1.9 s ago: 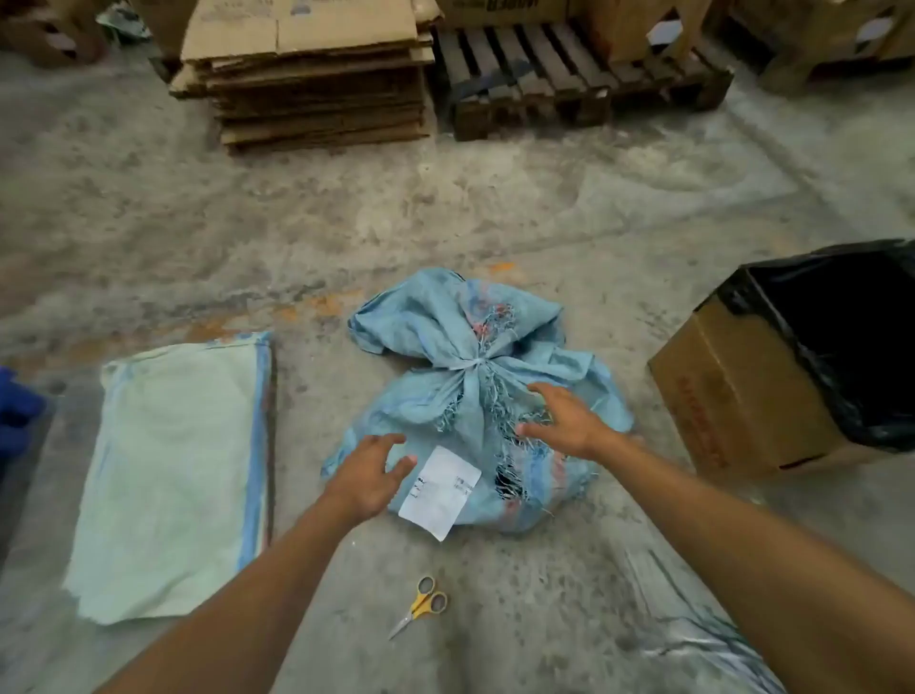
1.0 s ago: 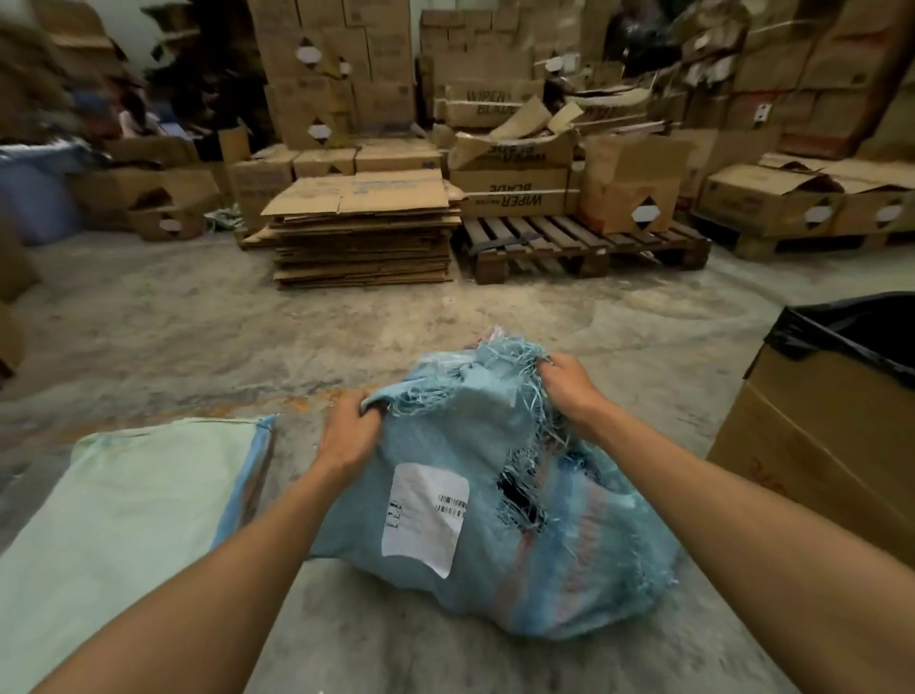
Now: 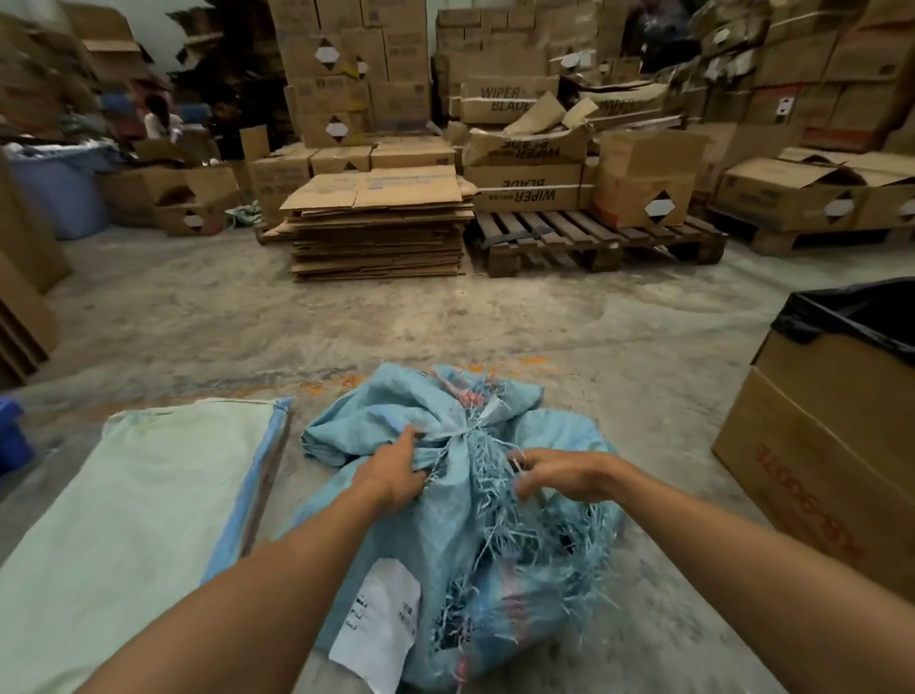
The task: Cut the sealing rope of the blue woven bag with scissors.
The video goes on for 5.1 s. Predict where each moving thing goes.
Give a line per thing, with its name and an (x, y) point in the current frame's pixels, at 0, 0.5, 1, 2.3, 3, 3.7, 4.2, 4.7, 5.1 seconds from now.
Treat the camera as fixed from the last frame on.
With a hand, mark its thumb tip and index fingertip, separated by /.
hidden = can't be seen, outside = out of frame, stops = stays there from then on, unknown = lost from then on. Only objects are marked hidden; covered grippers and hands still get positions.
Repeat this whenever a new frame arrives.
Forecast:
yellow-handled scissors: outside outside outside (487, 443) (472, 464) (472, 482) (470, 477) stops
left hand: (427, 472)/(413, 426) (399, 501)/(401, 452) (417, 504)/(410, 455) (463, 457)/(461, 449) (450, 443)/(449, 453) (448, 437)/(445, 444) (448, 436)/(443, 446) (447, 429)/(445, 439) (451, 435)/(450, 442)
right hand: (508, 500)/(495, 466) (411, 648)/(399, 645) outside (471, 444)/(468, 448) (462, 471)/(455, 479) (466, 467)/(456, 506) (462, 462)/(458, 496) (454, 462)/(456, 488) (455, 459)/(455, 489)

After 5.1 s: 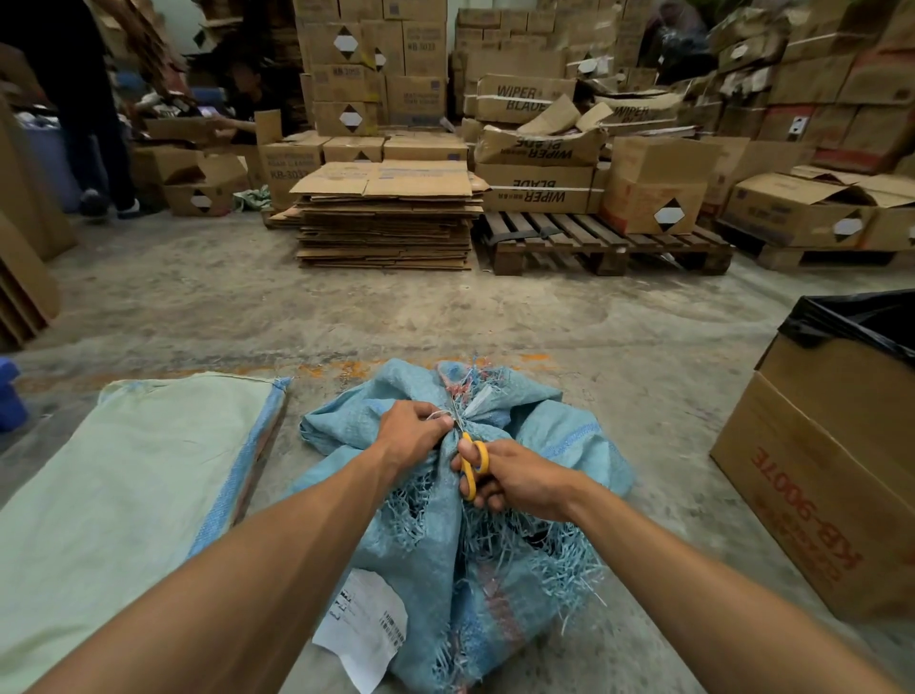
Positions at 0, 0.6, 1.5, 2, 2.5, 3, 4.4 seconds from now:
yellow-handled scissors: (467, 451) (470, 455) (508, 564) outside outside stops
long pale sealing rope: (455, 415) (457, 422) (489, 434) (489, 434) (489, 434) (488, 407) (527, 385)
short pale rope piece: hidden hidden (454, 429) (452, 450) (443, 438) (428, 411) (459, 443)
left hand: (452, 417)/(450, 425) (452, 428)/(453, 437) (457, 425)/(455, 435) (455, 448)/(452, 457) (447, 433)/(447, 442) (426, 401)/(432, 407) (466, 434)/(462, 445)
right hand: (456, 439)/(453, 469) (459, 436)/(456, 472) (519, 590)/(500, 570) outside (461, 565)/(478, 582) (486, 400)/(492, 404) (541, 398)/(540, 404)

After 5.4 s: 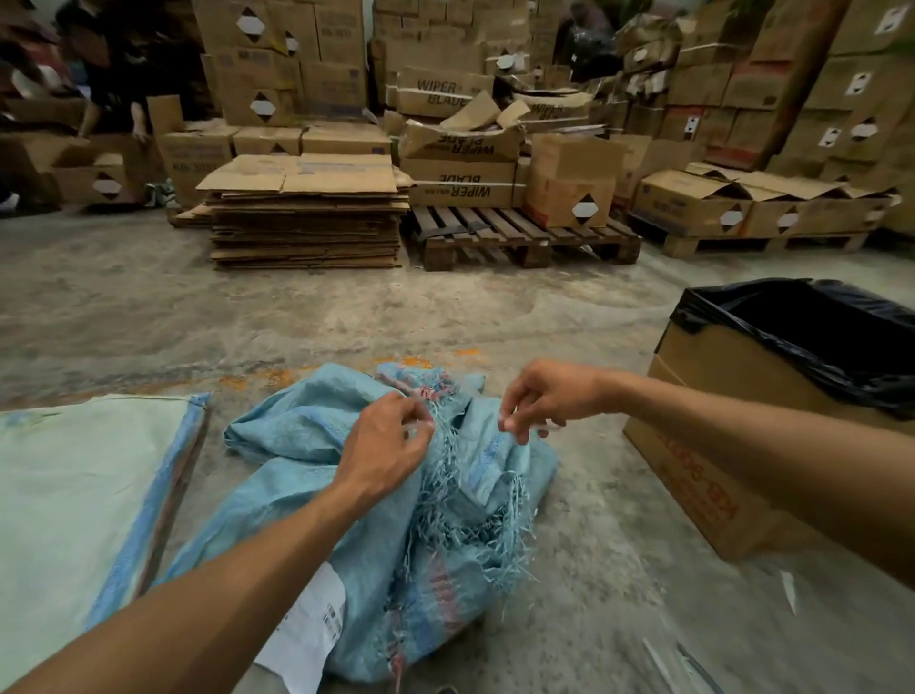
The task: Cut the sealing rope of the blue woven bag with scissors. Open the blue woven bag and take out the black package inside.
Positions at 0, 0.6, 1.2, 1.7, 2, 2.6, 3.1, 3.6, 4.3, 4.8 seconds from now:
blue woven bag: (379, 512) (379, 512) (379, 512) (379, 512) (407, 492) (450, 456) (439, 492) (435, 512) (449, 519) (439, 501)
long pale sealing rope: (503, 426) outside outside hidden hidden hidden hidden hidden hidden hidden
left hand: (433, 419)/(430, 428) outside (498, 624)/(503, 622) (432, 454)/(426, 433) (414, 417)/(409, 454) (371, 403)/(394, 387) (400, 489)/(388, 504) (372, 376)/(349, 370) (349, 453)/(358, 447) (338, 554)/(309, 477)
right hand: (506, 424)/(508, 428) outside (535, 599)/(522, 599) (462, 432)/(471, 401) (437, 414)/(437, 409) (536, 359)/(560, 406) (471, 394)/(465, 379) (426, 580)/(372, 561) (451, 508)/(456, 508) (574, 369)/(566, 360)

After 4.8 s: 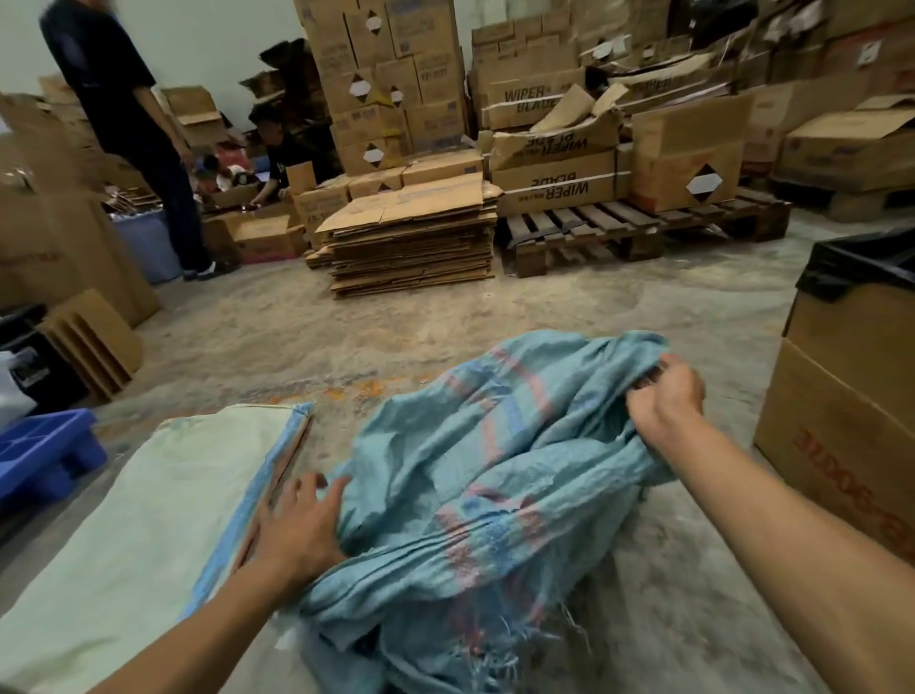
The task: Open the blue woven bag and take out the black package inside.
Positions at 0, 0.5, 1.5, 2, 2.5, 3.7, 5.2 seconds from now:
blue woven bag: (479, 508) (475, 519) (498, 508) (514, 474) (531, 437) (521, 496) (509, 465)
left hand: (370, 553)/(352, 475) (449, 505)/(442, 482) (404, 374)/(435, 395) unknown
right hand: (643, 357)/(636, 349) (478, 545)/(479, 435) (534, 464)/(534, 384) unknown

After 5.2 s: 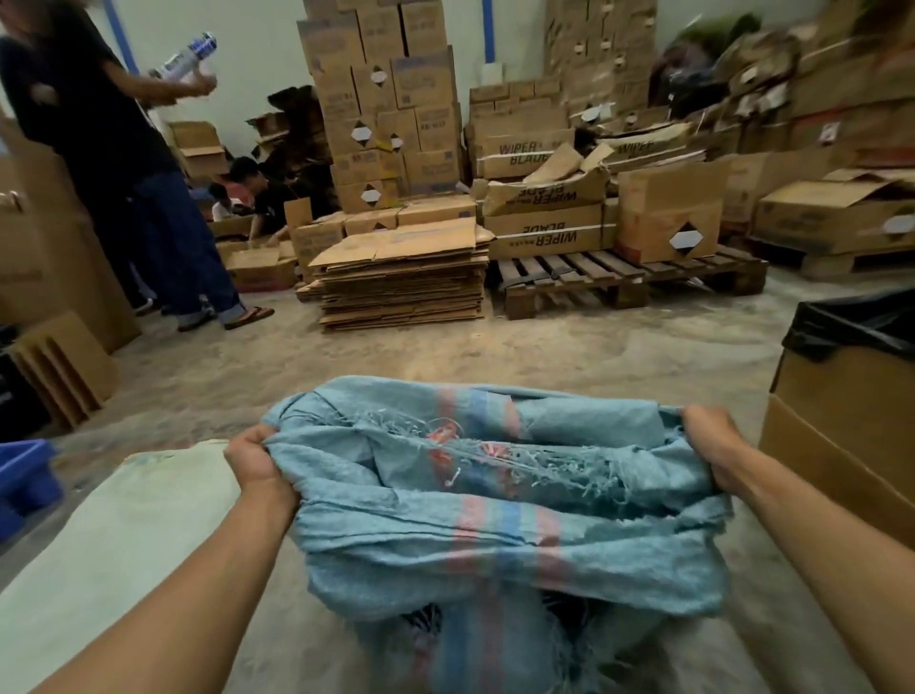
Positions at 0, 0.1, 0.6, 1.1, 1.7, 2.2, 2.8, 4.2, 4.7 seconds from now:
blue woven bag: (500, 522) (499, 529) (498, 525) (500, 550) (515, 569) (555, 483) (553, 539) stops
small shiny black package: hidden hidden hidden hidden hidden hidden hidden (464, 467) outside
large shiny black package: hidden hidden hidden hidden hidden hidden hidden (537, 427) outside
left hand: (286, 418)/(297, 409) (299, 440)/(307, 428) (349, 451)/(316, 397) (313, 470)/(338, 462) (377, 554)/(378, 493) (447, 473)/(430, 406) (503, 513)/(498, 497) (466, 503)/(451, 434) outside
right hand: (682, 426)/(661, 432) (660, 438)/(645, 438) (471, 591)/(458, 513) (477, 526)/(513, 546) (586, 541)/(565, 450) (655, 449)/(671, 392) (581, 498)/(548, 463) (524, 429)/(538, 403) outside

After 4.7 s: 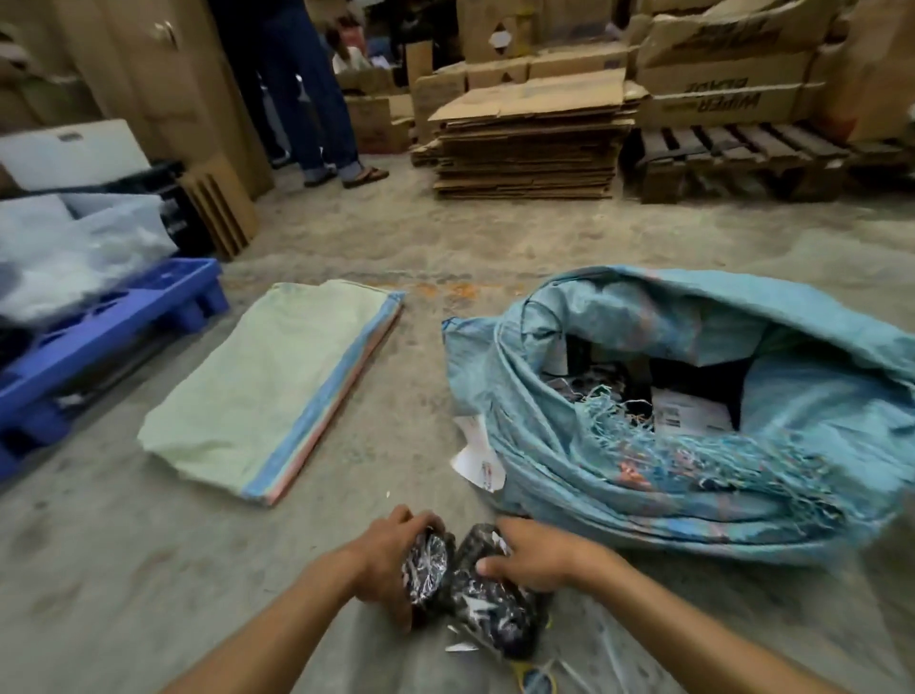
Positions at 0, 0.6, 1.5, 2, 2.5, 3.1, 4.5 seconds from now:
black package with white label: hidden hidden (577, 341) (545, 305) (396, 455) (413, 509) hidden
black cylindrical package: hidden hidden (669, 350) (645, 324) (451, 476) (467, 511) hidden
left hand: (411, 637)/(440, 531) (582, 391)/(596, 394) (566, 353)/(569, 334) (569, 265)/(558, 274) (395, 463)/(397, 448) (405, 552)/(412, 520) (570, 382)/(596, 349)
right hand: (473, 569)/(477, 542) (646, 364)/(633, 373) (677, 372)/(675, 353) (648, 326)/(662, 311) (448, 479)/(457, 465) (476, 545)/(478, 513) (662, 426)/(666, 419)

